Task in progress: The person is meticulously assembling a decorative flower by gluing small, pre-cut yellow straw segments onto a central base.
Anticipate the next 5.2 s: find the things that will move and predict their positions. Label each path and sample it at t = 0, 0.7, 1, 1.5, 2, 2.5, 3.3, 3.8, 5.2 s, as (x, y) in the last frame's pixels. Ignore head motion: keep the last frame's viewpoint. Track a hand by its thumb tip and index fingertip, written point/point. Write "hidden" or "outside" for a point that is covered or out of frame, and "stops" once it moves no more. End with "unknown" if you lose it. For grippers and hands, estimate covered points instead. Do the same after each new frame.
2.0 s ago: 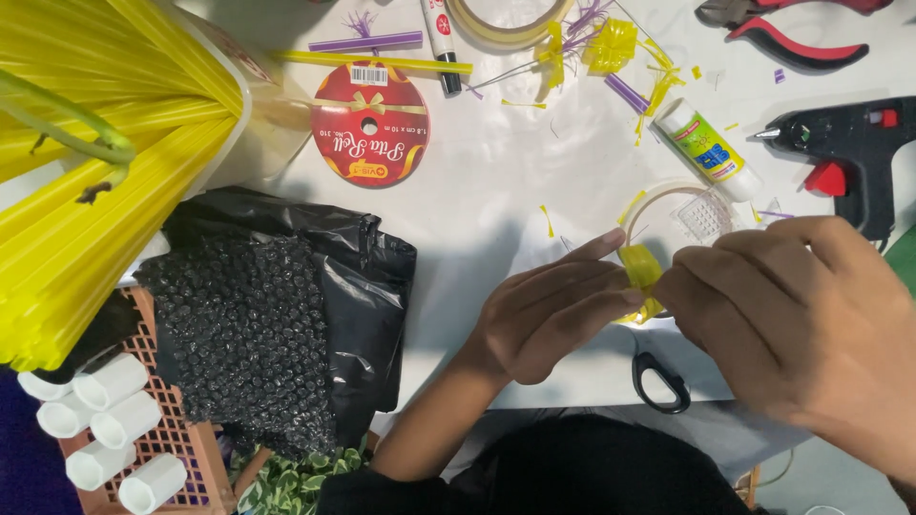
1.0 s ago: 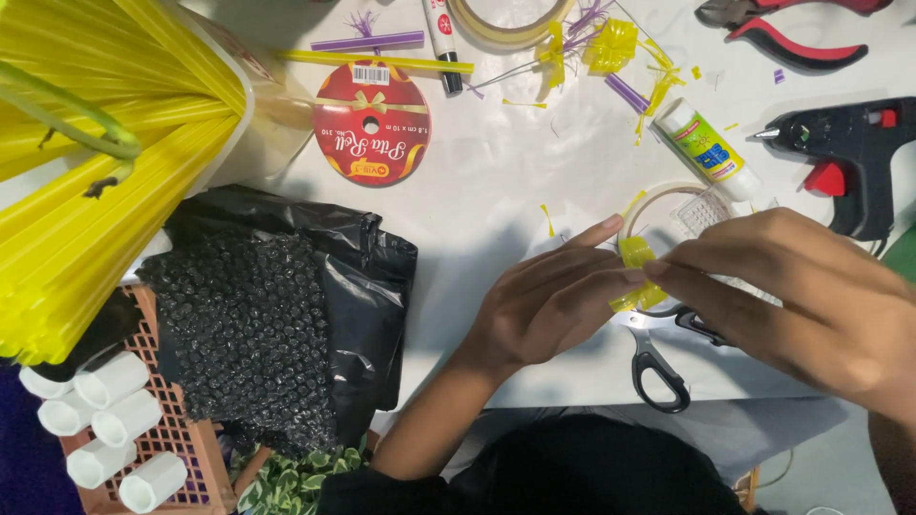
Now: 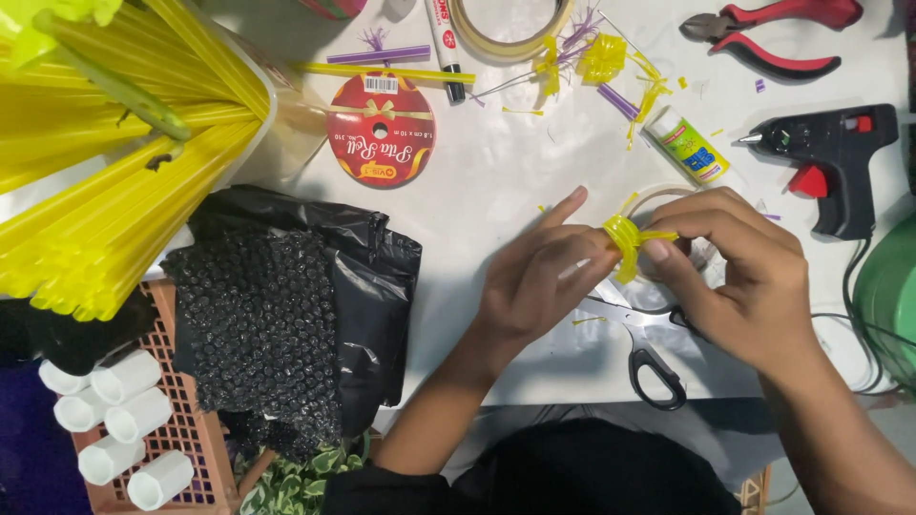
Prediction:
yellow straw flower: (627, 243) (626, 237) (625, 231) (610, 221) (614, 228) (615, 226) (618, 221) (612, 229) (598, 216)
left hand: (616, 251)/(595, 247) (608, 240)/(614, 245) (603, 229)/(610, 233) (584, 231)/(597, 221) (593, 232)/(609, 221) (575, 233)/(599, 232) (606, 233)/(606, 224) (593, 232)/(603, 229) (574, 255)/(594, 208)
right hand: (650, 242)/(647, 239) (646, 244)/(646, 221) (643, 234)/(641, 218) (638, 224)/(629, 217) (640, 228)/(631, 220) (646, 224)/(640, 217) (635, 220)/(636, 217) (627, 223)/(623, 222) (626, 206)/(629, 204)

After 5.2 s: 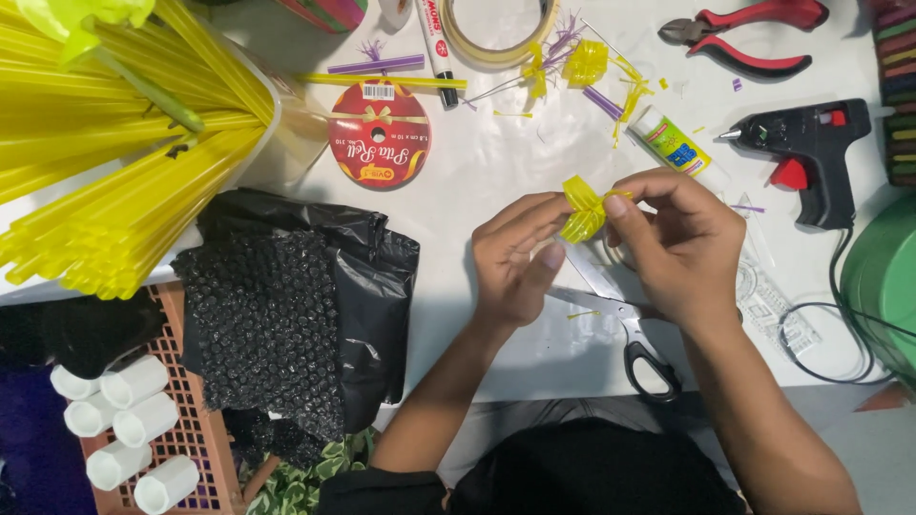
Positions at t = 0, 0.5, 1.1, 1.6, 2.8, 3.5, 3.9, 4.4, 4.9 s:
yellow straw flower: (584, 209) (577, 207) (569, 205) (580, 211) (596, 229) (595, 228) (592, 232) (605, 246) (606, 240)
clear plastic ruler: (747, 280) (747, 280) (747, 280) (748, 256) (582, 279) (576, 267) (585, 284) (624, 333) (598, 271)
left hand: (560, 244)/(579, 201) (580, 218)/(578, 210) (566, 211)/(559, 222) (576, 217)/(564, 231) (597, 232)/(587, 232) (588, 231)/(580, 230) (600, 235)/(584, 239) (598, 248)/(588, 257) (592, 243)/(580, 245)
right hand: (611, 199)/(614, 198) (607, 196)/(603, 187) (714, 257)/(752, 223) (748, 280)/(784, 203) (613, 210)/(589, 260) (603, 245)/(606, 188) (614, 226)/(590, 213) (637, 223)/(651, 293) (612, 244)/(603, 228)

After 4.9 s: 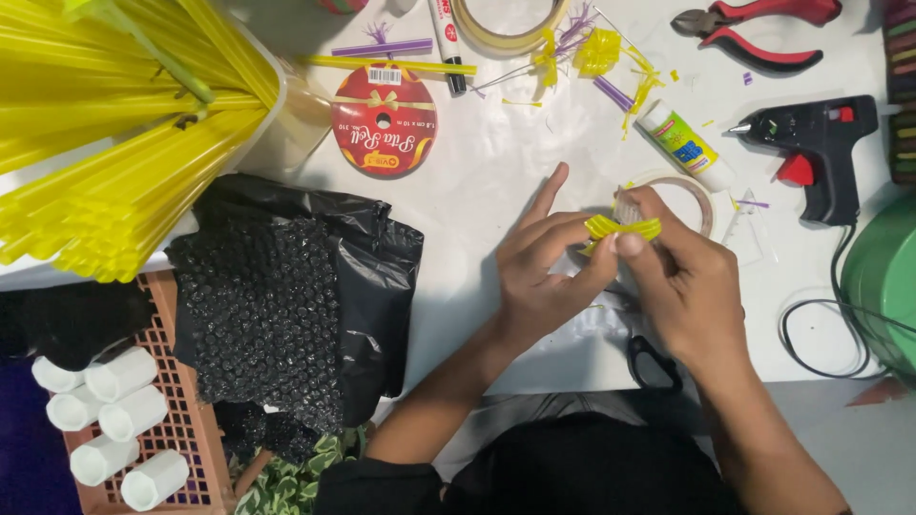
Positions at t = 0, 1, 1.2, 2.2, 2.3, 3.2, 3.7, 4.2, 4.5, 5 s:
yellow straw flower: (620, 230) (620, 240) (620, 234) (623, 237) (618, 240) (605, 216) (630, 226) (634, 211) stops
clear plastic ruler: (630, 257) (644, 293) (631, 271) (633, 278) (633, 277) (756, 207) stops
left hand: (608, 233)/(596, 235) (613, 236)/(598, 246) (620, 237)/(606, 246) (621, 243)/(618, 245) (621, 243)/(615, 250) (601, 218)/(590, 232) (617, 240)/(623, 231) (624, 235)/(625, 221) (628, 235)/(628, 211) (624, 233)/(627, 212)
right hand: (625, 235)/(614, 219) (703, 214)/(618, 199) (636, 229)/(632, 264) (641, 240)/(615, 236) (647, 231)/(614, 240) (724, 212)/(760, 171) (640, 247)/(652, 232) (642, 233)/(658, 218) (647, 233)/(652, 220) (688, 219)/(670, 188)

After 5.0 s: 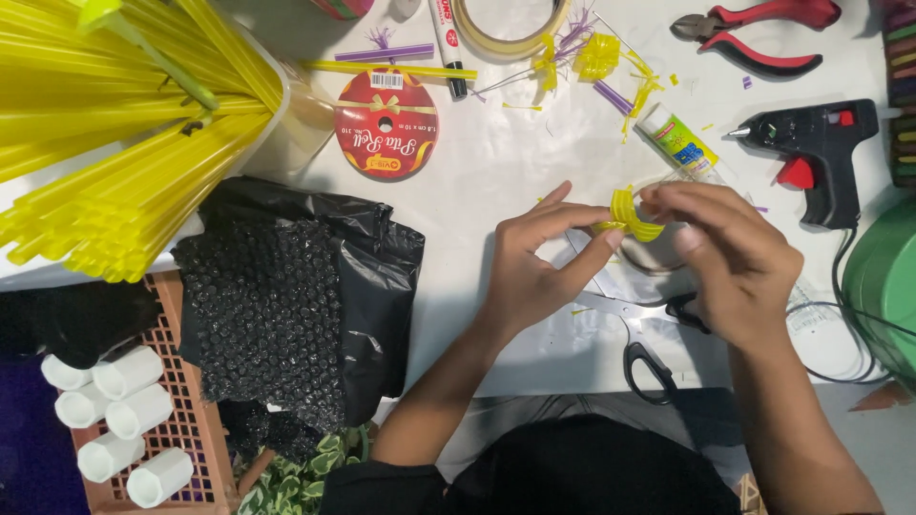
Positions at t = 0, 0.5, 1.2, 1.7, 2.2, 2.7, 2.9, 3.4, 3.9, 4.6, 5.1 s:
yellow straw flower: (630, 216) (629, 228) (643, 232) (646, 241) (648, 243) (643, 242) (642, 241) (633, 237) (608, 221) (621, 229) (616, 231)
left hand: (617, 239)/(620, 218) (616, 242)/(620, 227) (632, 262)/(632, 196) (624, 261)/(625, 258) (625, 264)/(629, 264) (625, 263)/(627, 261) (629, 278)/(628, 251) (617, 254)/(601, 214) (594, 234)/(571, 191) (609, 242)/(585, 203) (607, 247)/(574, 213)
right hand: (681, 225)/(663, 194) (651, 234)/(649, 219) (652, 239)/(657, 223) (645, 257)/(650, 237) (643, 257)/(644, 243) (639, 258)/(641, 242) (643, 259)/(642, 239) (637, 254)/(644, 229) (629, 234)/(657, 216) (629, 249)/(644, 244) (623, 251)/(638, 242)

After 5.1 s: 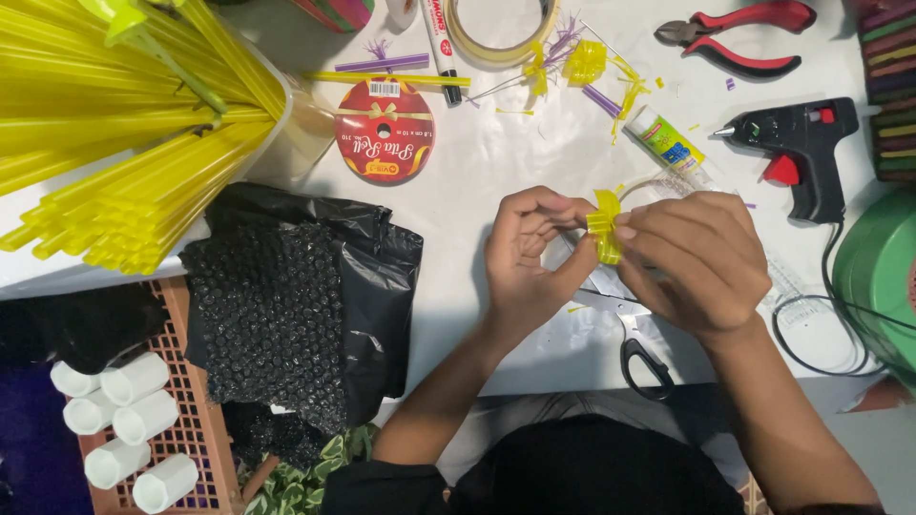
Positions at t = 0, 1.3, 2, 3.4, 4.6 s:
yellow straw flower: (605, 226) (606, 226) (609, 237) (610, 236) (623, 235)
left hand: (598, 243)/(565, 211) (581, 235)/(531, 240) (603, 257)/(544, 242) (596, 248)/(543, 223) (609, 264)/(572, 225)
right hand: (611, 244)/(626, 236) (648, 265)/(660, 222) (638, 247)/(631, 235) (622, 276)/(637, 234) (647, 231)/(668, 229)

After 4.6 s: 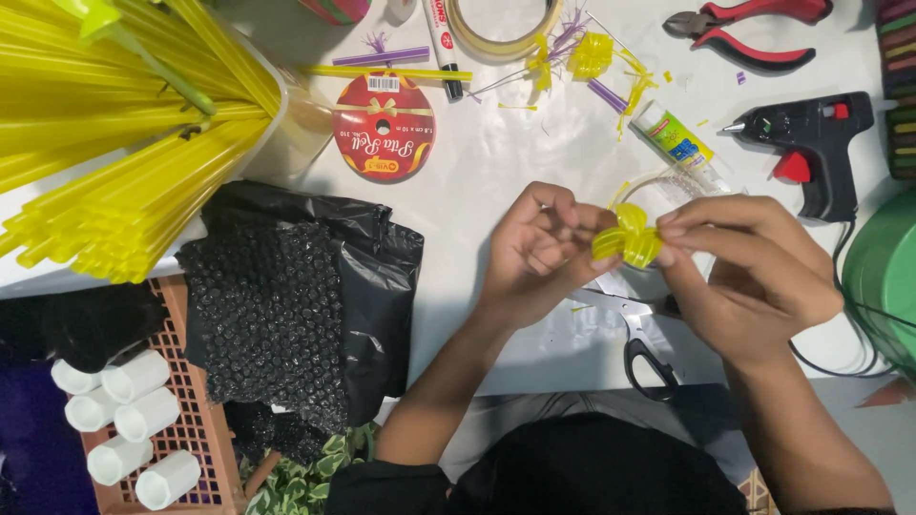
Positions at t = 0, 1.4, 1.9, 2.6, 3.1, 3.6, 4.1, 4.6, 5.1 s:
yellow straw flower: (628, 237) (603, 215) (596, 213) (587, 215) (655, 264) (650, 265) (631, 265) (635, 280) (642, 285)
left hand: (613, 266)/(575, 226) (588, 226)/(585, 234) (599, 226)/(584, 251) (573, 228)/(571, 246) (637, 246)/(595, 270) (620, 261)/(616, 248) (600, 248)/(593, 249) (603, 254)/(605, 248) (609, 259)/(611, 249)
right hand: (653, 233)/(675, 232) (630, 222)/(643, 228) (616, 226)/(627, 227) (603, 244)/(605, 239) (674, 233)/(651, 214) (660, 256)/(657, 244) (641, 272)/(647, 261) (672, 273)/(659, 269) (673, 286)/(655, 272)

